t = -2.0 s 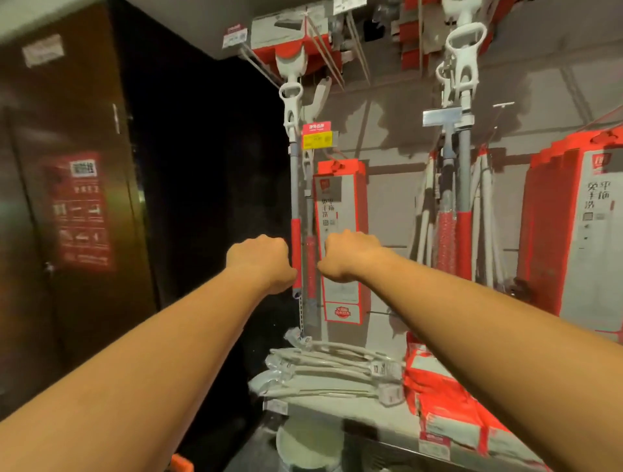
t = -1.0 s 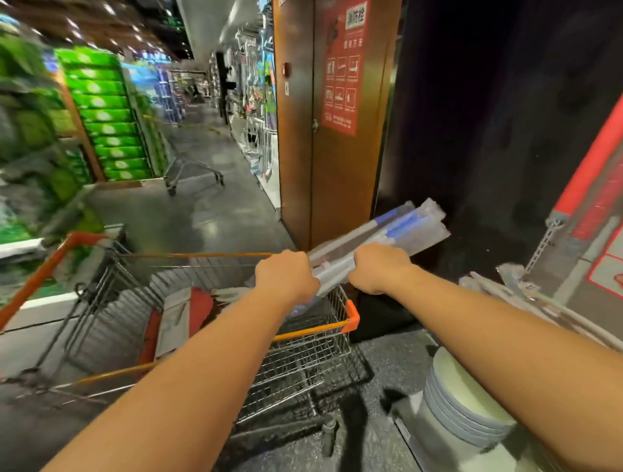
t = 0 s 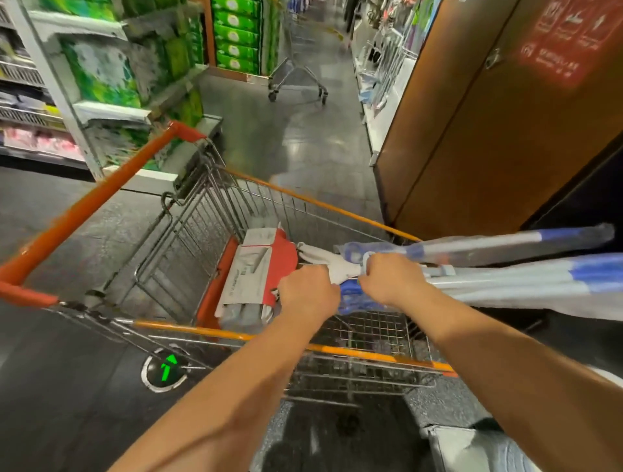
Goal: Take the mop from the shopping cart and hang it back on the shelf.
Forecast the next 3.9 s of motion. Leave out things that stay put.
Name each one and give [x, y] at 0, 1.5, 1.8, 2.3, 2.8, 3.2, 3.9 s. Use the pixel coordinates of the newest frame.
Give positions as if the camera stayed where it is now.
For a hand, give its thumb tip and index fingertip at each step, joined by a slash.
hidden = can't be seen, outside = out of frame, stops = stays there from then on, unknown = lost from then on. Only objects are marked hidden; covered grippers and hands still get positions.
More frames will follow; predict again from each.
white sponge mop with red sleeve and grey-red pole: [341, 268] [340, 270] [349, 268] [349, 269] [350, 234] [339, 160] [407, 93]
left hand: [332, 279]/[321, 273] [348, 272]/[358, 280] [361, 266]/[369, 277] [374, 270]/[369, 276] [373, 237]/[348, 245] [361, 171]/[327, 176] [419, 125]/[400, 112]
right hand: [362, 272]/[369, 273] [344, 251]/[348, 253] [355, 256]/[370, 259] [352, 262]/[370, 264] [355, 223]/[376, 232] [345, 142]/[370, 159] [429, 67]/[431, 122]

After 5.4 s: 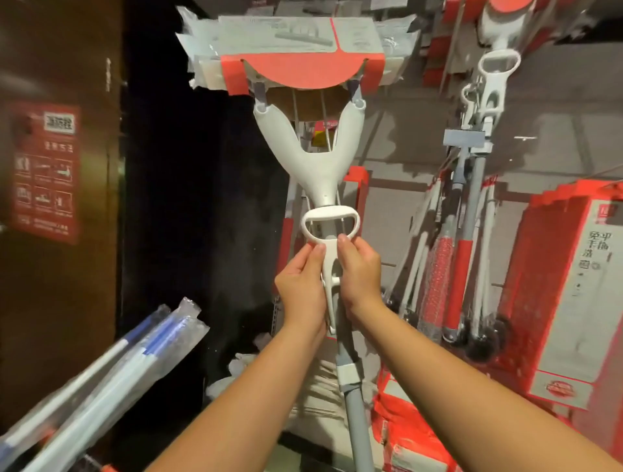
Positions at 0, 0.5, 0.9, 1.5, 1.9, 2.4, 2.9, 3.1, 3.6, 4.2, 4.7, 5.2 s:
white sponge mop with red sleeve and grey-red pole: [328, 229] [362, 183] [473, 131] [583, 53] [548, 61] [517, 70] [498, 73] [490, 71] [495, 67] [496, 77] [499, 89] [499, 84]
left hand: [322, 248]/[327, 237] [352, 198]/[358, 191] [459, 146]/[466, 135] [573, 63]/[586, 59] [543, 67]/[547, 69] [512, 72]/[510, 79] [492, 72]/[488, 77] [484, 71]/[480, 74] [488, 62]/[483, 70] [488, 78]/[482, 85] [495, 92]/[493, 94] [490, 81]/[491, 87]
right hand: [338, 232]/[327, 244] [374, 188]/[360, 207] [488, 128]/[465, 160] [593, 53]/[581, 76] [564, 56]/[548, 77] [531, 64]/[517, 81] [510, 64]/[499, 84] [499, 66]/[489, 78] [502, 63]/[489, 74] [503, 74]/[491, 85] [512, 84]/[498, 100] [514, 77]/[493, 91]

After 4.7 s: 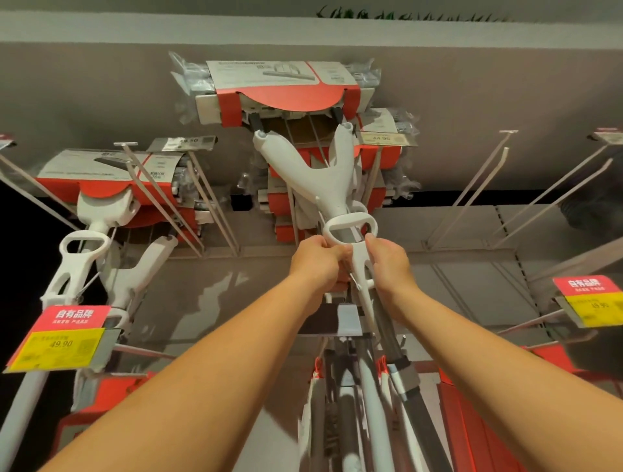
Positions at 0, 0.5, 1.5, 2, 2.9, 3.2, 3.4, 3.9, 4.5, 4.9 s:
white sponge mop with red sleeve and grey-red pole: [354, 241] [351, 236] [338, 213] outside outside outside outside outside outside outside
left hand: [350, 245]/[349, 249] [339, 231]/[342, 239] [302, 198]/[317, 229] outside outside outside outside outside outside/[11, 265] [7, 311]/[26, 319]
right hand: [367, 235]/[357, 255] [367, 227]/[348, 245] [358, 202]/[339, 220] [92, 175]/[77, 215] outside outside outside outside [30, 258]/[16, 269] [47, 313]/[31, 325]

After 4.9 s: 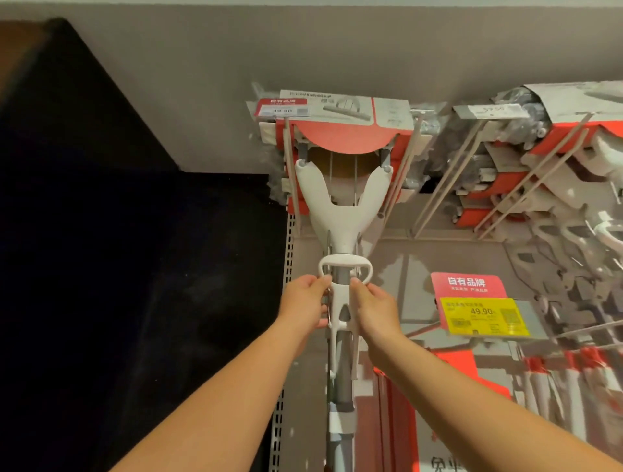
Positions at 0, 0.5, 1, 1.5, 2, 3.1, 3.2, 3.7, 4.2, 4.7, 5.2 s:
white sponge mop with red sleeve and grey-red pole: [342, 285] [349, 300] [358, 365] stops
left hand: [326, 276]/[334, 286] [348, 316]/[341, 300] outside unknown
right hand: [354, 282]/[340, 292] [364, 318]/[358, 330] outside unknown

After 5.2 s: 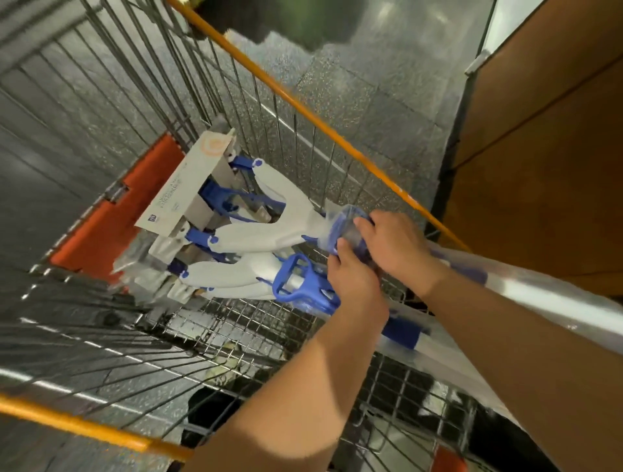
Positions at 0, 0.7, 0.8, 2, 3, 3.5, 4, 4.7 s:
left hand: [342, 243]/[348, 241] [366, 211]/[393, 199] [388, 218]/[429, 202] unknown
right hand: [358, 214]/[370, 226] [441, 145]/[448, 183] [529, 143]/[512, 190] unknown

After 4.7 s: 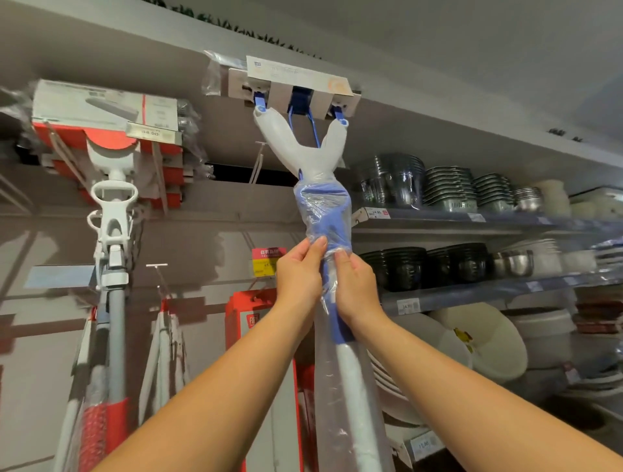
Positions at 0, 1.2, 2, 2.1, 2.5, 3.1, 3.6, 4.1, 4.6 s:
blue and white sponge mop in plastic wrap: [327, 222] [315, 208] [303, 221] [302, 227] [301, 235] [286, 261] [278, 272] [291, 277] [301, 288]
left hand: [322, 242]/[334, 244] [311, 215]/[313, 221] [302, 226]/[297, 231] [299, 234]/[294, 237] [295, 242]/[291, 240] [280, 268]/[282, 266] [281, 278]/[276, 281] [295, 282]/[289, 282] [308, 314]/[302, 310]
right hand: [337, 249]/[320, 258] [320, 221]/[310, 228] [310, 232]/[300, 237] [309, 240]/[301, 247] [306, 248]/[298, 255] [288, 273]/[281, 279] [284, 290]/[282, 296] [309, 287]/[303, 293] [320, 314]/[321, 310]

